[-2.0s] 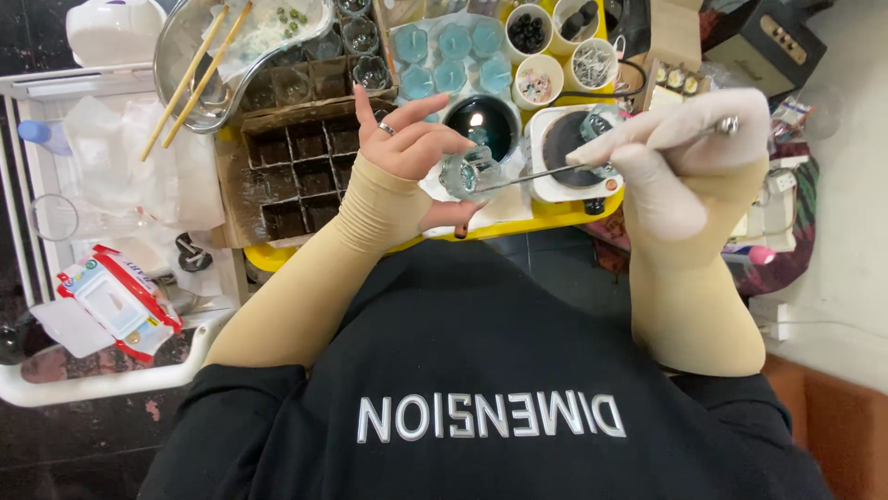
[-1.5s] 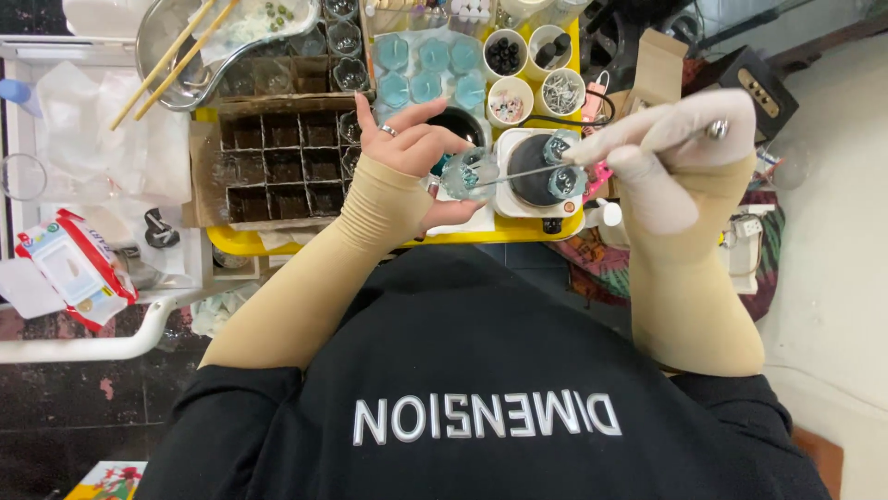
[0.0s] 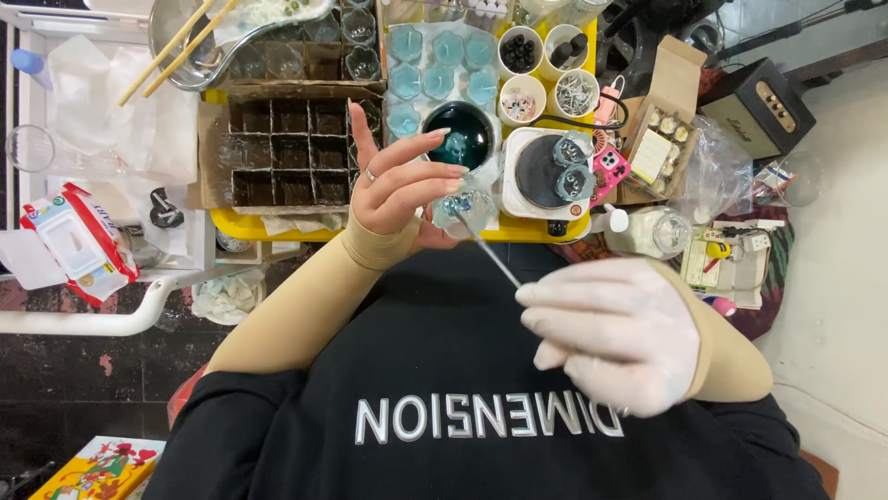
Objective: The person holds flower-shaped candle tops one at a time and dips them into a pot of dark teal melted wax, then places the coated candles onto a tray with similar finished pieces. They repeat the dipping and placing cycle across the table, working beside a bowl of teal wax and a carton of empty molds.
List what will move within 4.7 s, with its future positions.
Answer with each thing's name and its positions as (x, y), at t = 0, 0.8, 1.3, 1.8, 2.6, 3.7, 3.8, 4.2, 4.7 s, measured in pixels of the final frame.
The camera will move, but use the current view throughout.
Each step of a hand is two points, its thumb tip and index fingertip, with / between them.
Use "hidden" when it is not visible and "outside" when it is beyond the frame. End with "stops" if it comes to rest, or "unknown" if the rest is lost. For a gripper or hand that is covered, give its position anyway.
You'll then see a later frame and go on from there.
long thin metal stirring spoon: (511, 278) (556, 196) (514, 190) (508, 170) (522, 171) (563, 215) (537, 228) (542, 235) (544, 226)
flower-shaped glass candle cup: (462, 208) (477, 246) (473, 259) (470, 260) (470, 260) (468, 253) stops
left hand: (468, 239)/(452, 184) (456, 271)/(492, 227) (447, 280)/(490, 250) (445, 284)/(486, 257) (444, 284)/(485, 256) (445, 281)/(487, 246) (444, 275)/(491, 235) stops
right hand: (533, 353)/(587, 346) (602, 174)/(655, 181) (537, 136)/(590, 121) (542, 100)/(586, 88) (557, 114)/(611, 106) (612, 231)/(643, 231) (569, 243)/(615, 238) (573, 249)/(623, 244) (586, 228)/(622, 239)

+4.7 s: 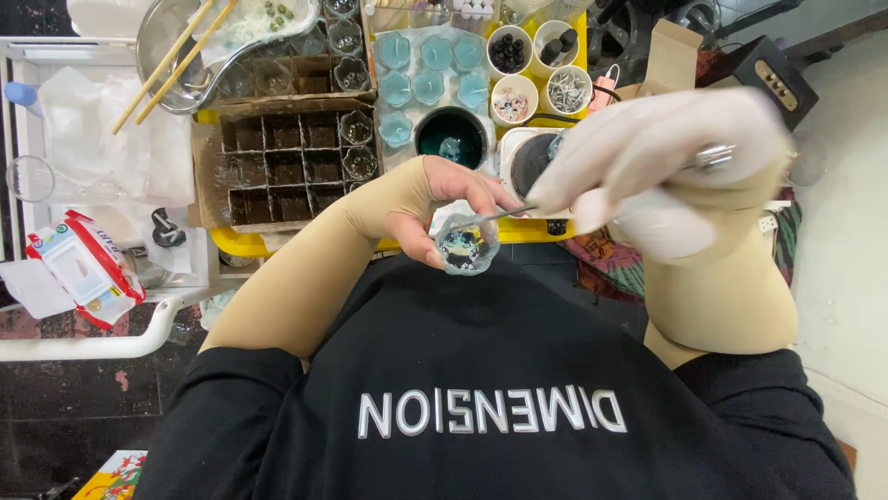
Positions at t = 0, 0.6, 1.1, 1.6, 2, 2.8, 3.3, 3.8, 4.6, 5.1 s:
long thin metal stirring spoon: (533, 207) (548, 198) (534, 212) (530, 221) (548, 217) (520, 183) (503, 143) (513, 140) (501, 158) (513, 152)
flower-shaped glass candle cup: (465, 242) (466, 244) (469, 242) (471, 241) (472, 238) (454, 187) (444, 147) hidden hidden (430, 137)
left hand: (440, 269)/(485, 226) (441, 271)/(485, 233) (442, 270)/(487, 226) (445, 271)/(489, 225) (447, 267)/(488, 220) (448, 221)/(449, 165) (431, 179)/(435, 124) (412, 158)/(439, 113) (417, 163)/(445, 118) (420, 173)/(421, 114)
right hand: (575, 206)/(613, 216) (598, 201)/(632, 203) (573, 225)/(602, 229) (564, 233)/(596, 237) (586, 245)/(621, 234) (562, 183)/(570, 200) (518, 144)/(533, 141) (531, 146)/(541, 145) (519, 158)/(534, 161) (530, 157)/(545, 158)

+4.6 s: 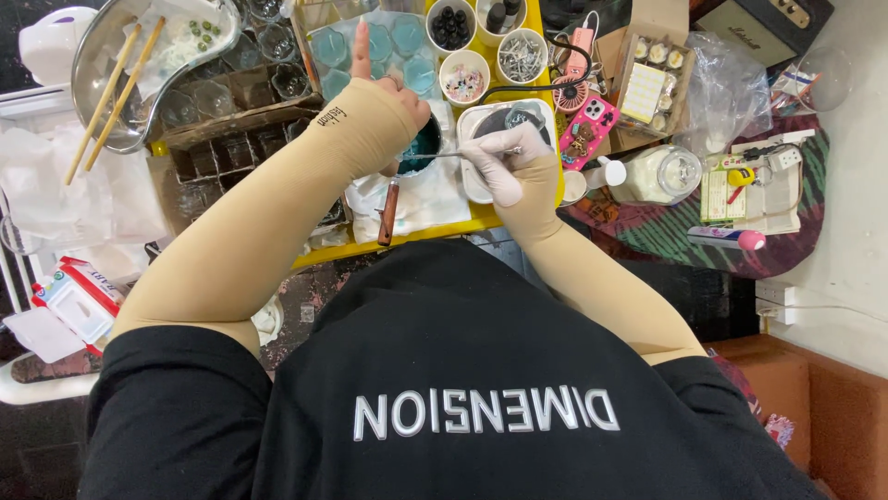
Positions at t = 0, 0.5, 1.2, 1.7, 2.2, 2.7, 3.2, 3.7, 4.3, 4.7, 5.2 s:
long thin metal stirring spoon: (452, 154) (465, 145) (457, 163) (461, 165) (461, 164) (455, 168) (458, 164) (490, 178) (476, 166) (462, 184) (477, 198)
flower-shaped glass candle cup: hidden (379, 143) (362, 178) (351, 202) (252, 150) (275, 144) hidden hidden (269, 142) stops
left hand: (377, 169)/(398, 117) (382, 178)/(372, 118) (386, 219)/(374, 191) (368, 220)/(354, 186) (275, 170)/(241, 150) (300, 156)/(262, 136) (338, 165)/(315, 145) (350, 162)/(335, 145) (371, 161)/(358, 143) (367, 170)/(354, 152) (367, 170)/(352, 152)
right hand: (473, 151)/(487, 151) (484, 147)/(499, 145) (478, 164)/(491, 160) (485, 167)/(499, 163) (483, 166)/(497, 163) (473, 180)/(484, 178) (477, 173)/(486, 174) (512, 188)/(523, 192) (502, 195)/(505, 197) (480, 233)/(480, 223) (501, 239)/(500, 235)

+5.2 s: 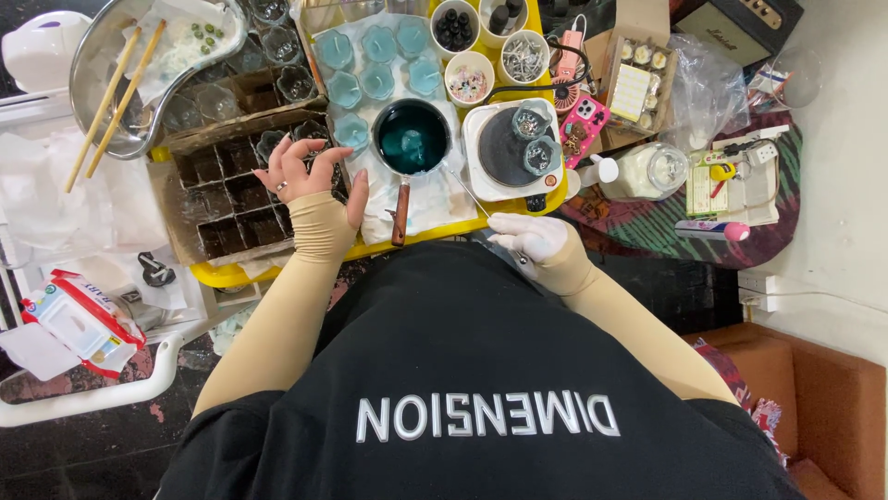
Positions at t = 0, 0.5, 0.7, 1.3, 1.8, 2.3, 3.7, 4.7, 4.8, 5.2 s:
long thin metal stirring spoon: (477, 203) (617, 157) (633, 166) (610, 167) (608, 166) (604, 169) (431, 170) (406, 171) (393, 170) (412, 162)
flower-shaped glass candle cup: (530, 121) (530, 121) (530, 121) (530, 121) (514, 125) (518, 128) (378, 228) (362, 258) stops
left hand: (366, 176)/(351, 158) (449, 172)/(450, 136) (489, 161)/(509, 106) (472, 150)/(519, 125) (474, 147)/(501, 117) (490, 161)/(496, 122) (402, 240)/(402, 199) (391, 255)/(401, 209) (392, 259)/(409, 212) (395, 254)/(401, 208)
right hand: (502, 242)/(501, 239) (660, 185)/(673, 193) (671, 191)/(682, 200) (661, 196)/(671, 202) (657, 194)/(670, 199) (651, 193)/(664, 202) (450, 138)/(471, 129) (412, 124)/(430, 111) (407, 128)/(422, 115) (419, 122)/(441, 107)

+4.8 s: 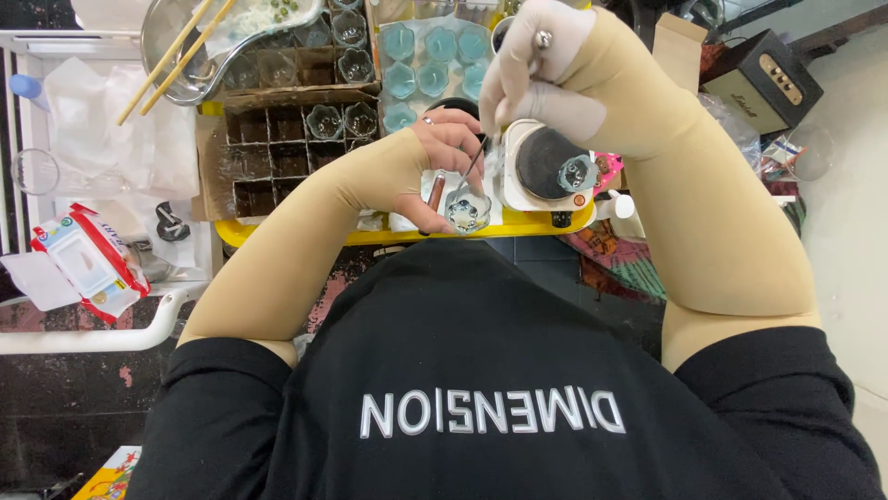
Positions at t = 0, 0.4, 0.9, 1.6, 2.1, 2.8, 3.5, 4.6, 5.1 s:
long thin metal stirring spoon: (486, 142) (504, 139) (517, 133) (527, 129) (528, 133) (497, 151) (497, 128) (513, 141) (523, 140)
flower-shaped glass candle cup: (466, 208) (466, 206) (470, 207) (473, 213) (476, 208) (477, 218) (431, 151) hidden hidden
left hand: (444, 236)/(469, 194) (447, 232)/(462, 189) (446, 230)/(465, 188) (449, 239)/(467, 194) (451, 234)/(474, 195) (453, 243)/(481, 203) (429, 191)/(427, 130) (430, 158)/(456, 109) (418, 135)/(442, 105)
right hand: (507, 106)/(531, 93) (518, 103)/(547, 91) (534, 99)/(569, 81) (550, 97)/(588, 68) (545, 107)/(581, 86) (508, 133)/(542, 112) (525, 122)/(543, 121) (535, 146)/(551, 150) (541, 150)/(557, 152)

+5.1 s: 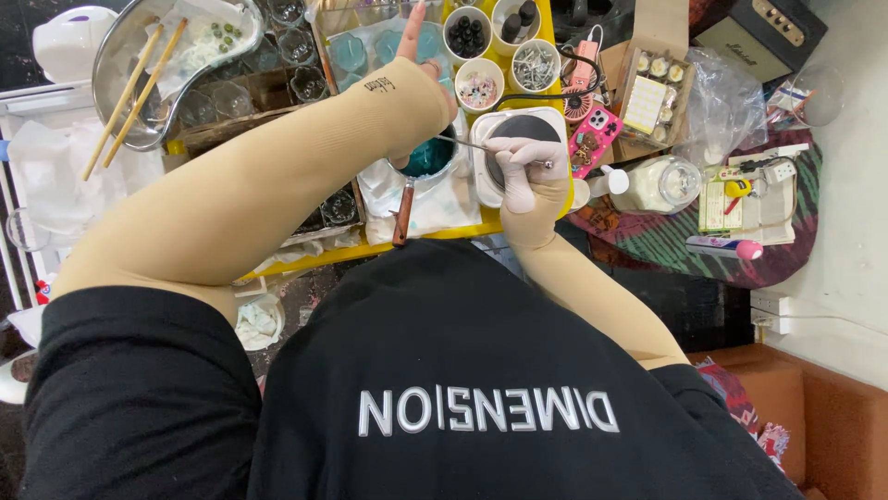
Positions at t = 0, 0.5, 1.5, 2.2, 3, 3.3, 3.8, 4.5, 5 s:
long thin metal stirring spoon: (483, 147) (484, 137) (473, 158) (477, 151) (636, 152) (644, 170) (645, 177) (569, 166) (480, 170)
flower-shaped glass candle cup: (539, 169) (539, 169) (539, 169) (539, 169) (539, 169) (539, 169) (540, 172) (481, 179) (429, 192)
left hand: (381, 156)/(402, 119) (389, 159)/(421, 128) (312, 193)/(276, 172) (309, 194)/(272, 172) (500, 203)/(495, 154) (555, 197)/(535, 151) (537, 200)/(534, 162) (485, 205)/(468, 164) (425, 214)/(409, 184)
right hand: (504, 155)/(520, 155) (507, 134)/(524, 137) (493, 164)/(505, 164) (503, 163)/(518, 165) (684, 154)/(706, 165) (690, 175)/(711, 182) (678, 178)/(707, 185) (606, 164)/(633, 157) (513, 159)/(540, 153)

